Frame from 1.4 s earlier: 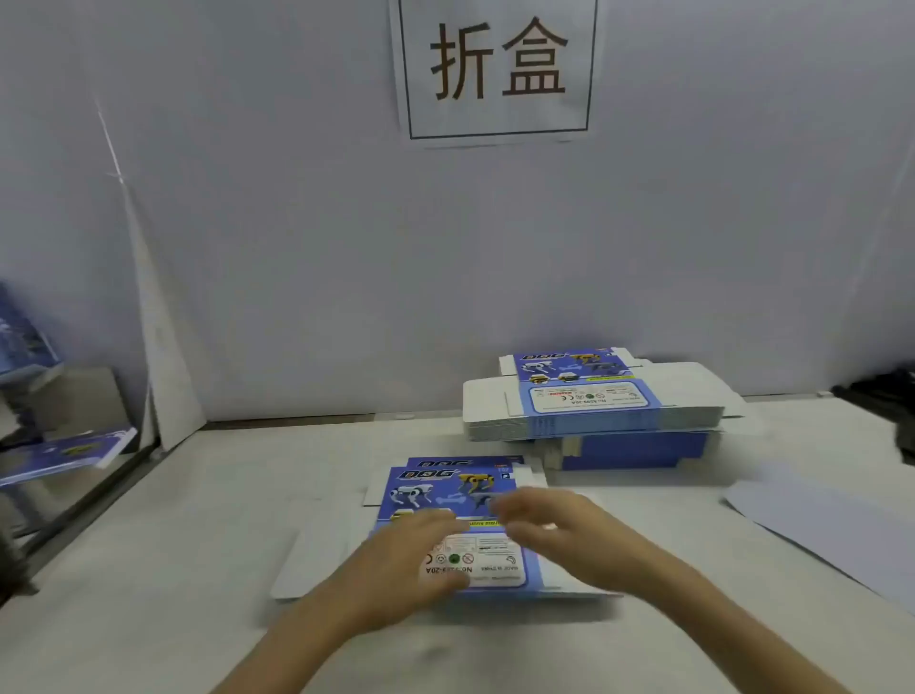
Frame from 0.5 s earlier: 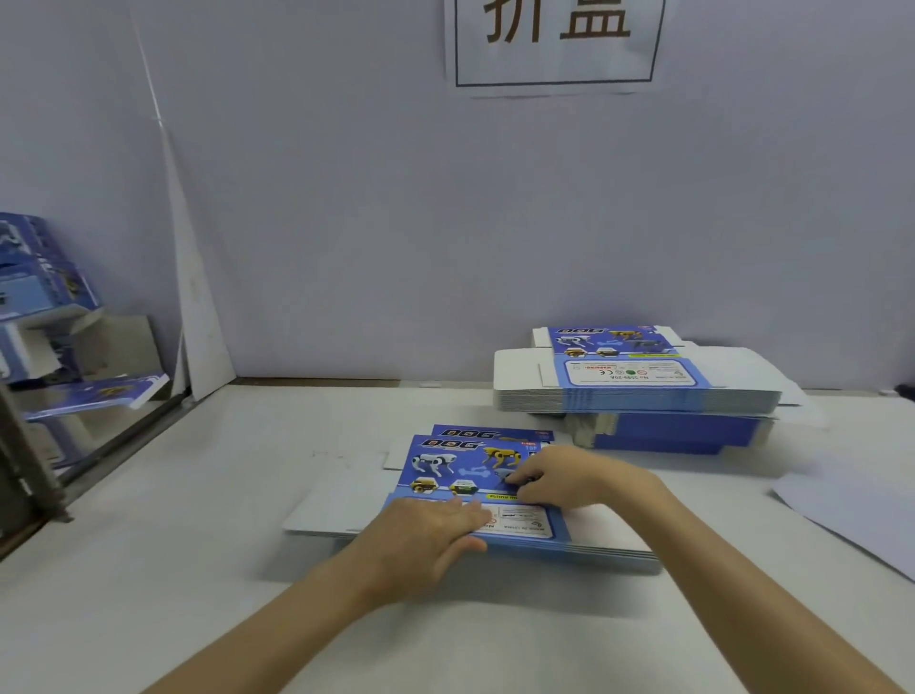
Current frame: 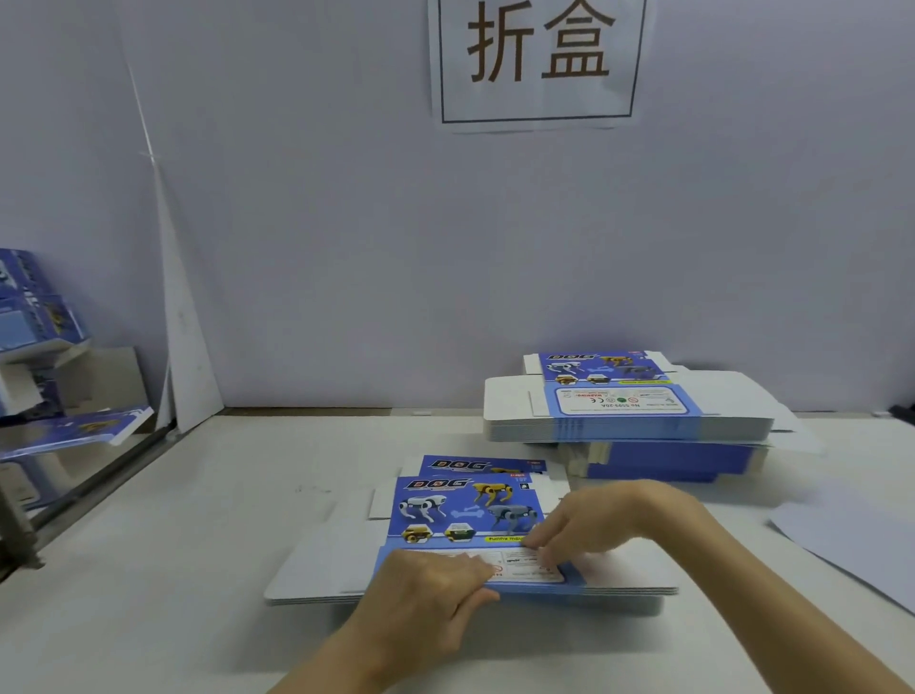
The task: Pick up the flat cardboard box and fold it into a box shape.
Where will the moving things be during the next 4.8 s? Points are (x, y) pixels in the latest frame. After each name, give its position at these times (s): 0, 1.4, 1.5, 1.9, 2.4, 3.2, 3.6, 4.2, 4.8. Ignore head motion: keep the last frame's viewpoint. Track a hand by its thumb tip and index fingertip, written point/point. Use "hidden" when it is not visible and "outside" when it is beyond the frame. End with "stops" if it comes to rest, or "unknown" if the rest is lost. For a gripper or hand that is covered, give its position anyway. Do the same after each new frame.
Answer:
blue robot dog cardboard box: (469, 537) (464, 529) (447, 471) (447, 344) (447, 383) (448, 344) (485, 321) (482, 326) (426, 335)
left hand: (501, 620)/(495, 597) (448, 607)/(472, 583) (446, 497)/(450, 481) (369, 323)/(351, 283) (389, 354)/(378, 316) (407, 341)/(439, 336) (504, 405)/(442, 307) (529, 390)/(493, 362) (506, 387)/(466, 353)
right hand: (529, 551)/(517, 536) (524, 534)/(512, 532) (551, 423)/(530, 419) (545, 324)/(546, 303) (514, 343)/(516, 338) (439, 427)/(457, 331) (511, 395)/(523, 307) (495, 397)/(517, 326) (484, 377)/(472, 360)

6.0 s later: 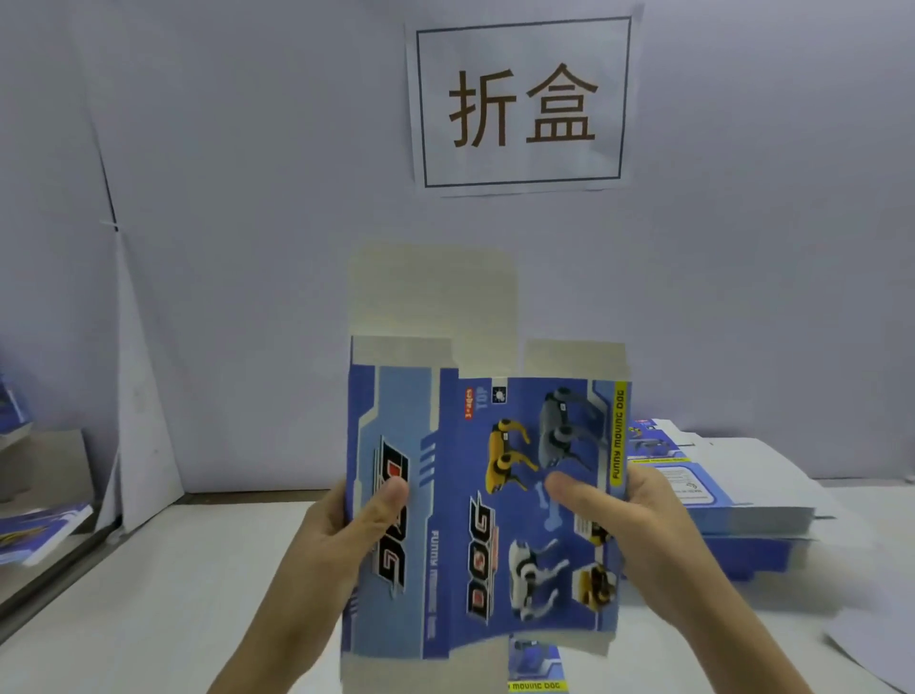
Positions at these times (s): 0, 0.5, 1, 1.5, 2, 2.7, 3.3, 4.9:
blue robot dog cardboard box: (483, 508) (485, 511) (486, 513) (474, 457) (490, 492) (504, 483) (462, 497) (450, 518)
left hand: (400, 497)/(410, 478) (406, 497)/(401, 476) (405, 494)/(399, 480) (463, 568)/(397, 437) (460, 583)/(421, 454) (468, 578)/(443, 407) (383, 472)/(362, 412) (484, 567)/(421, 402)
right hand: (551, 480)/(541, 487) (555, 464)/(541, 435) (560, 468)/(541, 438) (617, 408)/(511, 421) (567, 476)/(513, 466) (573, 456)/(577, 505) (529, 469)/(525, 473) (506, 530)/(501, 545)

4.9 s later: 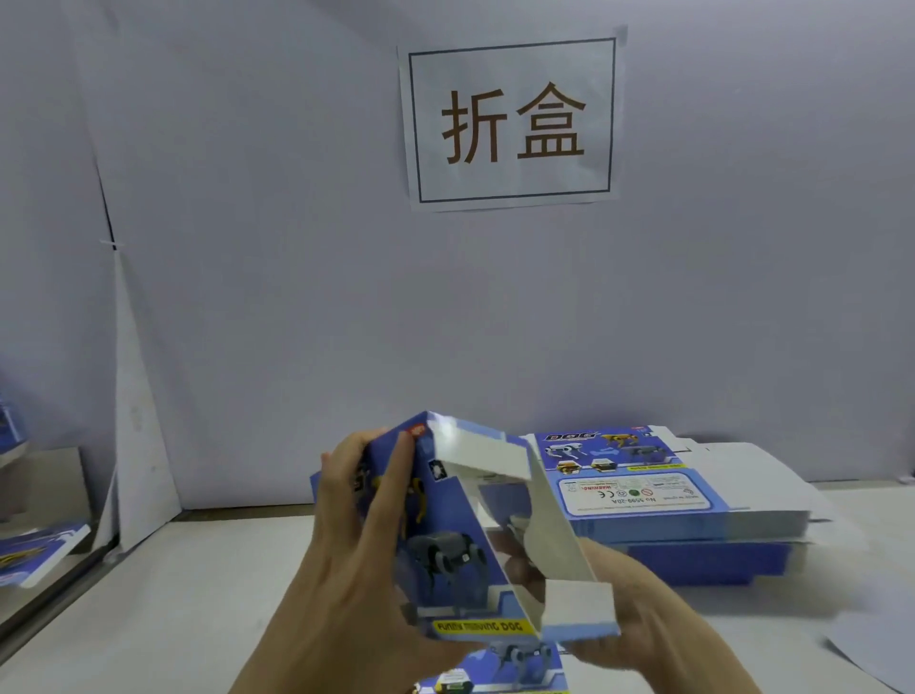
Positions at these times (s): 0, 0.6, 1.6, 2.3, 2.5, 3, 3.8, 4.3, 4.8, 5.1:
blue robot dog cardboard box: (450, 529) (433, 501) (422, 518) (444, 523) (429, 516) (407, 525) (404, 530) (434, 464) (438, 516) (484, 597)
left hand: (485, 578)/(420, 416) (451, 611)/(385, 407) (475, 621)/(417, 427) (471, 619)/(440, 432) (483, 600)/(418, 425) (507, 601)/(429, 427) (491, 608)/(436, 423) (449, 542)/(405, 428) (417, 511)/(361, 445) (422, 526)/(378, 456)
right hand: (505, 540)/(501, 556) (557, 472)/(537, 483) (613, 443)/(577, 426) (619, 453)/(592, 431) (609, 447)/(566, 410) (525, 480)/(503, 413) (476, 553)/(483, 427) (529, 541)/(569, 383) (521, 538)/(511, 485) (521, 481)/(507, 480)

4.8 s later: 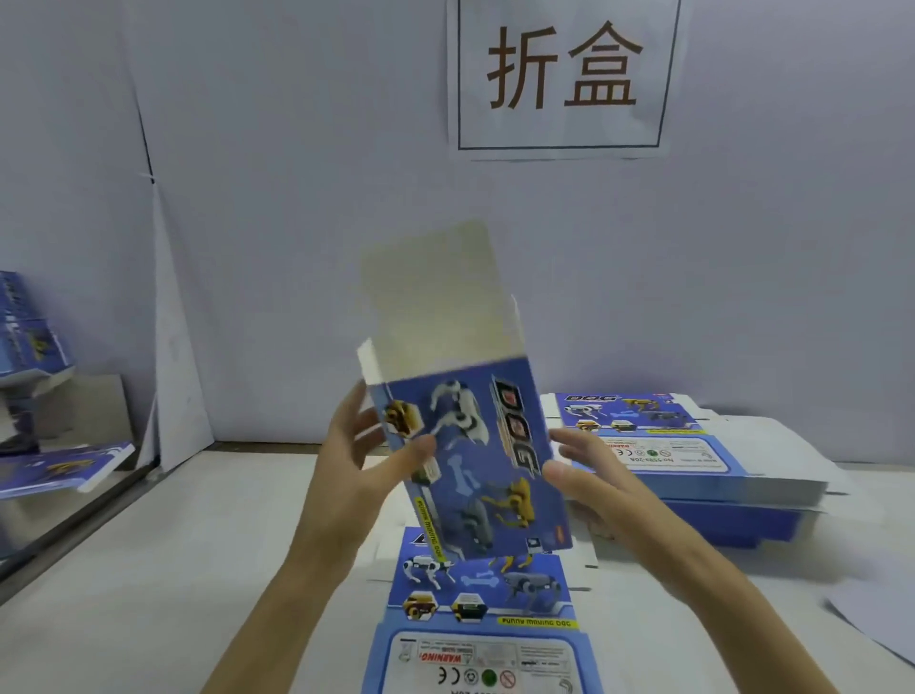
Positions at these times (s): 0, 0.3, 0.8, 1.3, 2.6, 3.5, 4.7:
blue robot dog cardboard box: (469, 451) (509, 526) (517, 536) (506, 527) (484, 503) (477, 509) (484, 514)
left hand: (451, 443)/(397, 382) (456, 457)/(415, 391) (460, 479)/(441, 415) (481, 518)/(429, 441) (478, 507)/(421, 431) (515, 544)/(417, 439) (522, 552)/(425, 432)
right hand: (549, 475)/(539, 429) (552, 424)/(533, 427) (605, 443)/(561, 457) (571, 458)/(538, 472) (505, 523)/(539, 443) (559, 438)/(555, 441) (562, 397)/(554, 378)

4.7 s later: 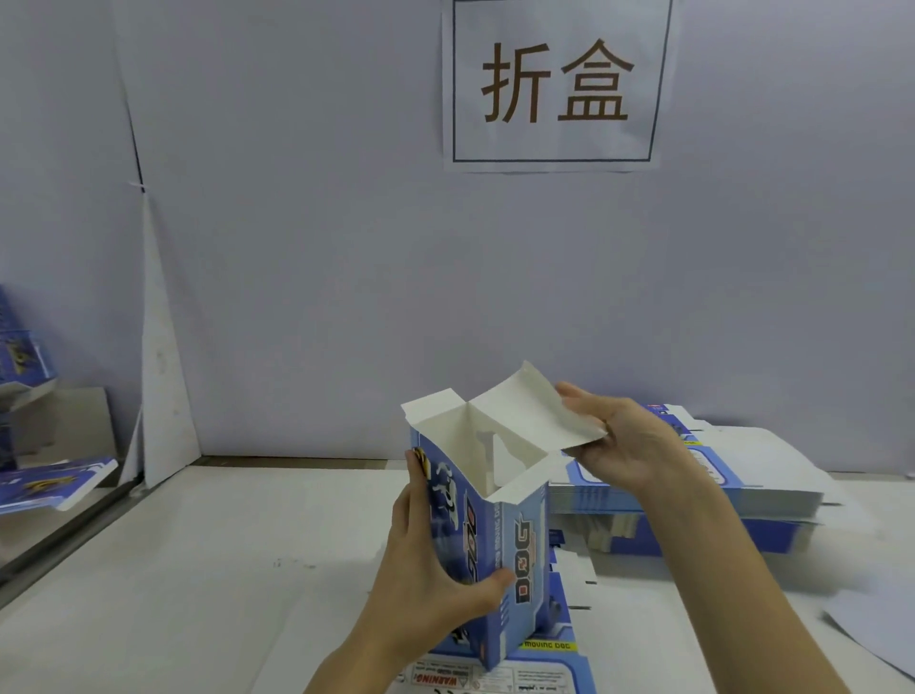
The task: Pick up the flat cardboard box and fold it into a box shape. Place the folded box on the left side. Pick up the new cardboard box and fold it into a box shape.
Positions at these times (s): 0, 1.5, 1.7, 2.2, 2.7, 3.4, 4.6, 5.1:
blue robot dog cardboard box: (482, 529) (454, 430) (452, 434) (450, 433) (447, 427) outside hidden hidden
blue robot dog cardboard box: (493, 673) (493, 673) (493, 673) (493, 673) (493, 673) (493, 673) (458, 410) (498, 413)
left hand: (523, 570)/(421, 446) (414, 449)/(421, 477) (420, 450)/(432, 482) (416, 452)/(428, 469) (410, 450)/(424, 465) outside/(33, 274) (344, 389)/(327, 399) (401, 413)/(379, 361)
right hand: (560, 409)/(551, 390) (491, 482)/(523, 392) (494, 480)/(521, 388) (493, 477)/(530, 390) (508, 458)/(518, 410) (444, 511)/(449, 472) (549, 438)/(583, 377) (534, 442)/(555, 410)

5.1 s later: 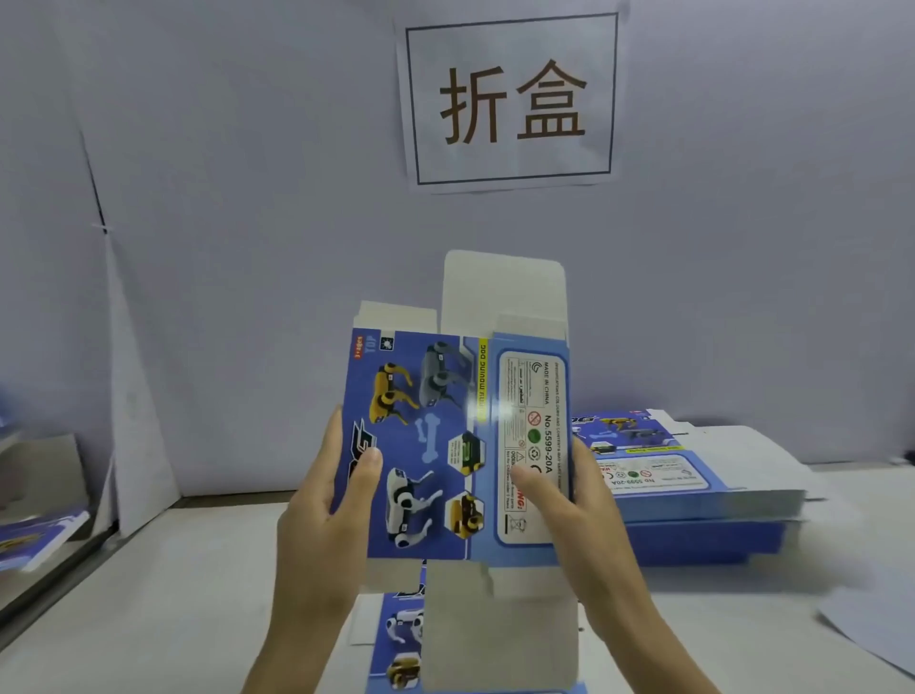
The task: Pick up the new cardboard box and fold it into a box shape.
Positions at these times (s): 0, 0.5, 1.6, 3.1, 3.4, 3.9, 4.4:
blue robot dog cardboard box: (457, 446) (467, 436) (457, 442) (475, 512) (478, 507) (469, 468) (488, 478)
left hand: (369, 447)/(346, 394) (383, 520)/(385, 426) (498, 566)/(441, 425) (403, 491)/(404, 477) (408, 495)/(405, 481) (464, 504)/(382, 414) (475, 586)/(421, 457)
right hand: (509, 465)/(530, 429) (533, 458)/(562, 416) (521, 483)/(524, 426) (533, 475)/(549, 503) (535, 470)/(536, 479) (511, 478)/(518, 459) (583, 426)/(552, 423)

